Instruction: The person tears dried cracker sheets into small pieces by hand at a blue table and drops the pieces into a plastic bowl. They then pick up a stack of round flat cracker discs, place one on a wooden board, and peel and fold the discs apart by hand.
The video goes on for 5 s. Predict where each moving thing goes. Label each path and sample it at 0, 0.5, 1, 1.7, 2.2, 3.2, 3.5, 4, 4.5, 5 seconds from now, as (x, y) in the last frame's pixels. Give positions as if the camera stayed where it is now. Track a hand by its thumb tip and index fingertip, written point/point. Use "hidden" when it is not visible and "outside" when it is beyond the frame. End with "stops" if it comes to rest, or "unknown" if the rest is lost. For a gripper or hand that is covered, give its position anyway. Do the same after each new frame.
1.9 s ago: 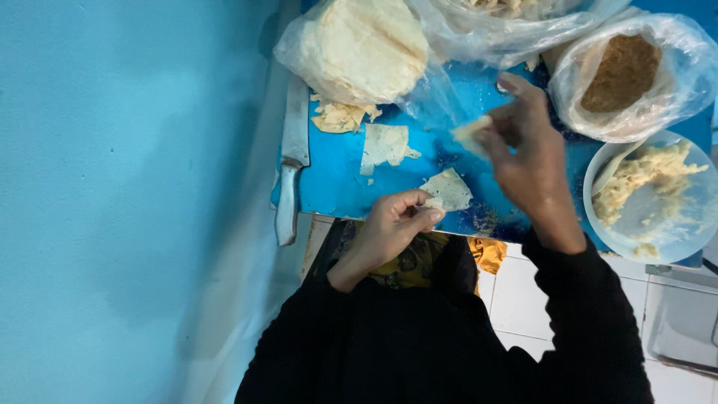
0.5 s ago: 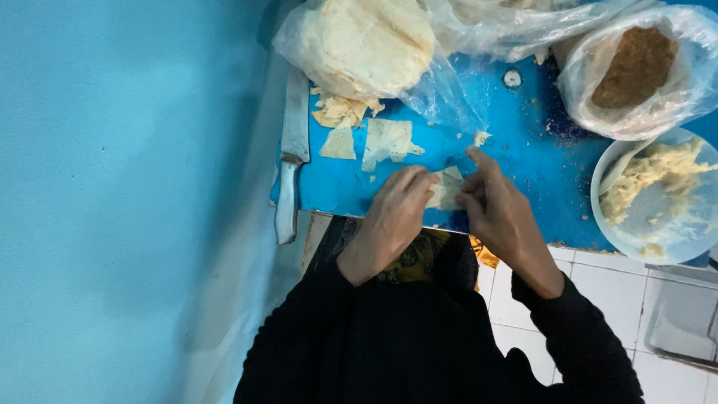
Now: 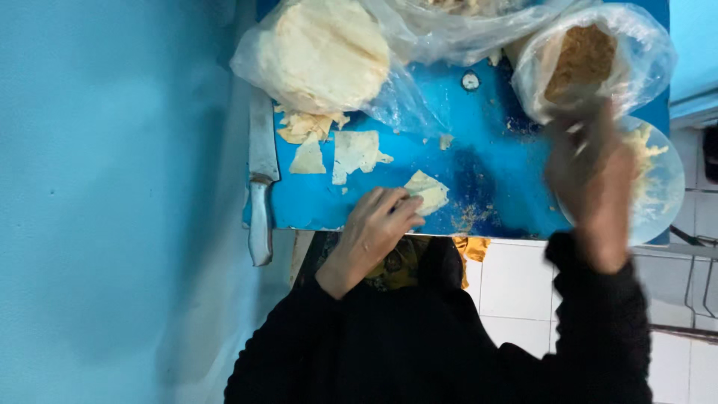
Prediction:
left hand: (423, 222)/(418, 200) (403, 201)/(394, 186) (414, 206)/(396, 199) (418, 206)/(412, 200) (418, 221)/(422, 205) (426, 223)/(432, 201) (428, 222)/(434, 201) (392, 215)/(394, 197) (412, 216)/(417, 203) (419, 204)/(416, 189)
right hand: (559, 122)/(565, 115) (546, 83)/(568, 68) (429, 194)/(434, 178) (426, 200)/(419, 157) (430, 201)/(426, 147) (454, 201)/(455, 173) (450, 199)/(445, 170) (430, 204)/(437, 166) (444, 211)/(435, 166) (429, 200)/(422, 162)

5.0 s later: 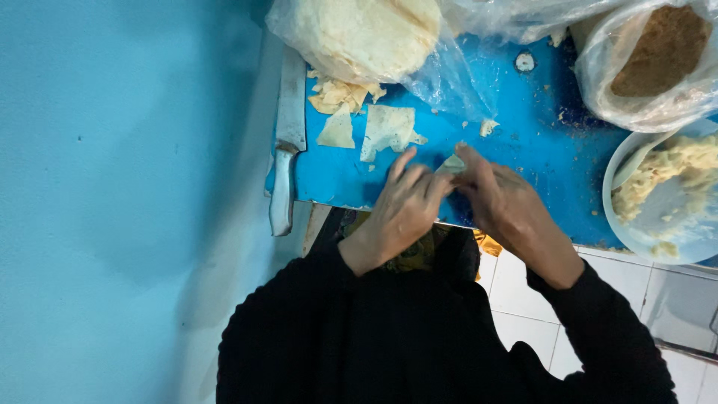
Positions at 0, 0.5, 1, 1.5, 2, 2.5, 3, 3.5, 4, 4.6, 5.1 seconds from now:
small wrapper piece: (452, 167) (452, 168) (454, 168) (453, 170) (451, 176) (450, 181) (445, 180) (439, 179) hidden hidden hidden
squarish torn wrapper piece: (389, 127) (389, 127) (389, 127) (389, 127) (389, 127) (389, 127) (389, 127) (392, 120) (395, 117) (387, 126) (368, 144)
left hand: (448, 190)/(448, 174) (444, 182)/(450, 162) (448, 183)/(448, 176) (441, 195)/(449, 175) (436, 189)/(438, 182) (436, 200)/(443, 185) (448, 191)/(446, 150) (414, 160)/(414, 121) (421, 151)/(415, 115) (383, 141)/(391, 119) (460, 100)/(437, 44)
right hand: (461, 187)/(459, 145) (469, 184)/(463, 127) (465, 184)/(467, 127) (467, 190)/(471, 151) (460, 193)/(457, 153) (471, 201)/(465, 179) (468, 199)/(460, 152) (464, 191)/(441, 148) (596, 8)/outside (463, 130)/(462, 79) (478, 45)/outside

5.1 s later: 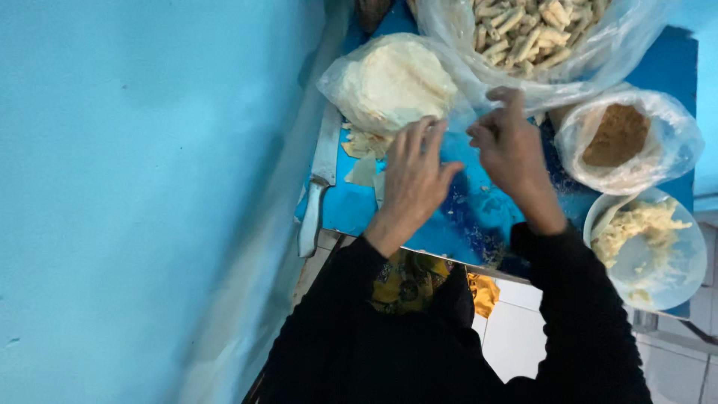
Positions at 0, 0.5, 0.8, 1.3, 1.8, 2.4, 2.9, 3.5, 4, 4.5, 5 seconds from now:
squarish torn wrapper piece: (380, 185) (380, 185) (380, 185) (393, 198) (476, 252) (534, 197) (410, 213) (447, 201) (476, 197) hidden hidden
plastic bag of round wrappers: (393, 84) (388, 77) (390, 89) (390, 89) (390, 89) (390, 89) (390, 89) (390, 89) (390, 89) (390, 77) (383, 66)
left hand: (460, 164)/(443, 121) (406, 104)/(410, 95) (372, 178)/(358, 157) (380, 186)/(373, 169) (379, 185)/(377, 176) (394, 202)/(399, 191) (392, 197)/(393, 190) (398, 194)/(398, 195) (397, 177)/(403, 168) (398, 118)/(371, 80) (403, 97)/(358, 39)
right hand: (474, 125)/(490, 93) (458, 125)/(456, 108) (412, 172)/(403, 150) (390, 197)/(374, 152) (486, 269)/(475, 227) (544, 219)/(544, 191) (456, 225)/(430, 199) (487, 208)/(477, 185) (491, 202)/(488, 186) (502, 112)/(484, 95) (432, 77)/(435, 60)

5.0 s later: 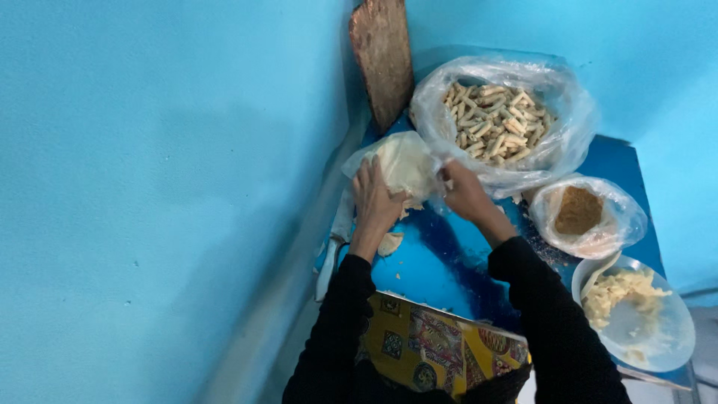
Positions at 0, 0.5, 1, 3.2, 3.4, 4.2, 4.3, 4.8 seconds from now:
stack of round wrappers: hidden (400, 186) (397, 187) (373, 292) (347, 294) (357, 302) (378, 300) (439, 300)
wooden cutting board: (383, 61) (383, 61) (383, 61) (401, 71) (437, 96) (471, 280) (470, 273) (459, 252)
left hand: (410, 189)/(376, 148) (389, 178)/(368, 156) (389, 188)/(369, 170) (351, 284)/(369, 267) (326, 287)/(339, 269) (334, 298)/(355, 278) (355, 291)/(377, 277) (423, 284)/(426, 266)
right hand: (433, 175)/(434, 163) (417, 186)/(425, 177) (413, 166)/(406, 145) (436, 28)/(425, 22) (583, 110)/(586, 98) (537, 323)/(557, 302) (535, 313)/(552, 292) (469, 306)/(478, 275)

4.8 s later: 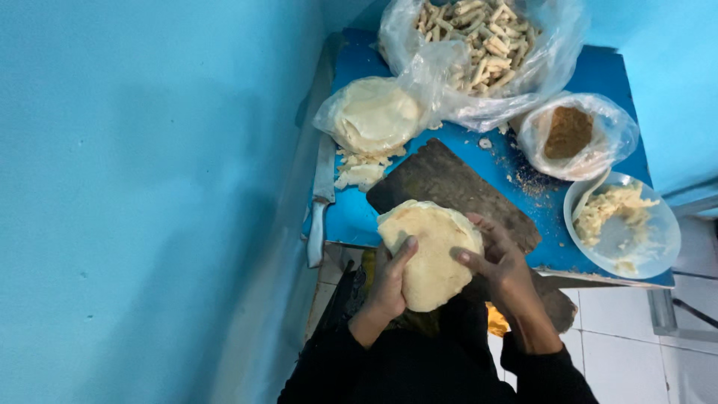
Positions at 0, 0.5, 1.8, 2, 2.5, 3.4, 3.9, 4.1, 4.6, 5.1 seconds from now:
stack of round wrappers: (430, 251) (437, 215) (422, 243) (394, 240) (367, 232) (442, 242) (439, 242) (432, 251) (335, 253) (363, 251)
thin round wrapper: hidden hidden (484, 244) (534, 225) (459, 235) (474, 206) stops
thin round wrapper: hidden hidden hidden hidden hidden hidden (452, 221) (481, 240) (502, 140) (451, 184)
left hand: (412, 239)/(412, 218) (377, 219)/(424, 204) (395, 239)/(416, 227) (357, 242)/(377, 221) (318, 243)/(344, 210) (428, 259)/(433, 227) (436, 250)/(435, 231) (410, 247)/(421, 233) (290, 260)/(310, 232) (322, 252)/(339, 230)
right hand: (461, 253)/(467, 219) (444, 253)/(443, 222) (505, 222)/(498, 225) (543, 202)/(533, 208) (478, 219)/(475, 202) (453, 248)/(451, 240) (471, 252)/(471, 238) (500, 233)/(493, 235) (510, 202)/(502, 196) (472, 255)/(464, 239)

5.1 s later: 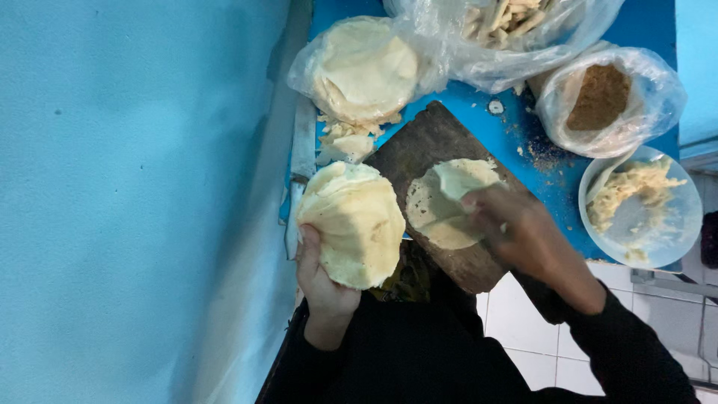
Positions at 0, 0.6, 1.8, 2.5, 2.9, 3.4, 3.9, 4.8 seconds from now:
stack of round wrappers: (351, 224) (355, 226) (356, 225) (358, 225) (375, 221) (429, 209) (431, 210) (397, 210)
thin round wrapper: (466, 183) (458, 201) (514, 148) (448, 209) (452, 215) stops
left hand: (304, 227)/(323, 199) (309, 228)/(329, 199) (313, 225)/(331, 197) (315, 223)/(336, 197) (325, 218)/(354, 195) (398, 222)/(423, 198) (423, 231)/(424, 192) (365, 221)/(367, 195)
right hand: (471, 226)/(464, 209) (468, 261)/(456, 236) (539, 185)/(528, 166) (460, 261)/(434, 225) (461, 196)/(450, 175) (438, 250)/(436, 231) (449, 236)/(437, 228) (524, 176)/(515, 171)

